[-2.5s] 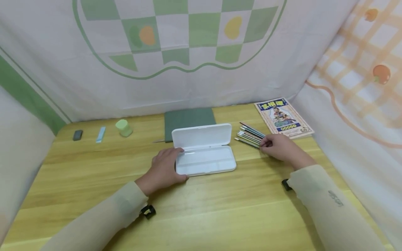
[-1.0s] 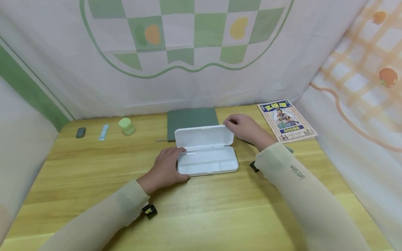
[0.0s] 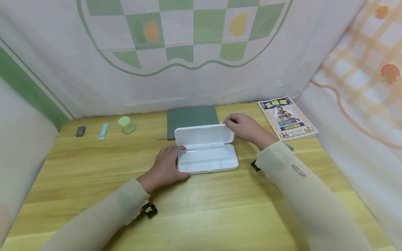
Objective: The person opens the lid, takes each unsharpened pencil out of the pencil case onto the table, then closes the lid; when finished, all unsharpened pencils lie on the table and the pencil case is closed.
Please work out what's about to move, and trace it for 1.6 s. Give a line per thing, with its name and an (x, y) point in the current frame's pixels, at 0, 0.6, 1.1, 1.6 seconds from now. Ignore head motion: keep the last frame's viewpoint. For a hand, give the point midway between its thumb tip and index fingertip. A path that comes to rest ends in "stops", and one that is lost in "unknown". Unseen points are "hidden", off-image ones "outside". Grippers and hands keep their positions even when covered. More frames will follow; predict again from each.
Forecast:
right hand: (233, 122) (235, 129) (234, 146) (232, 152)

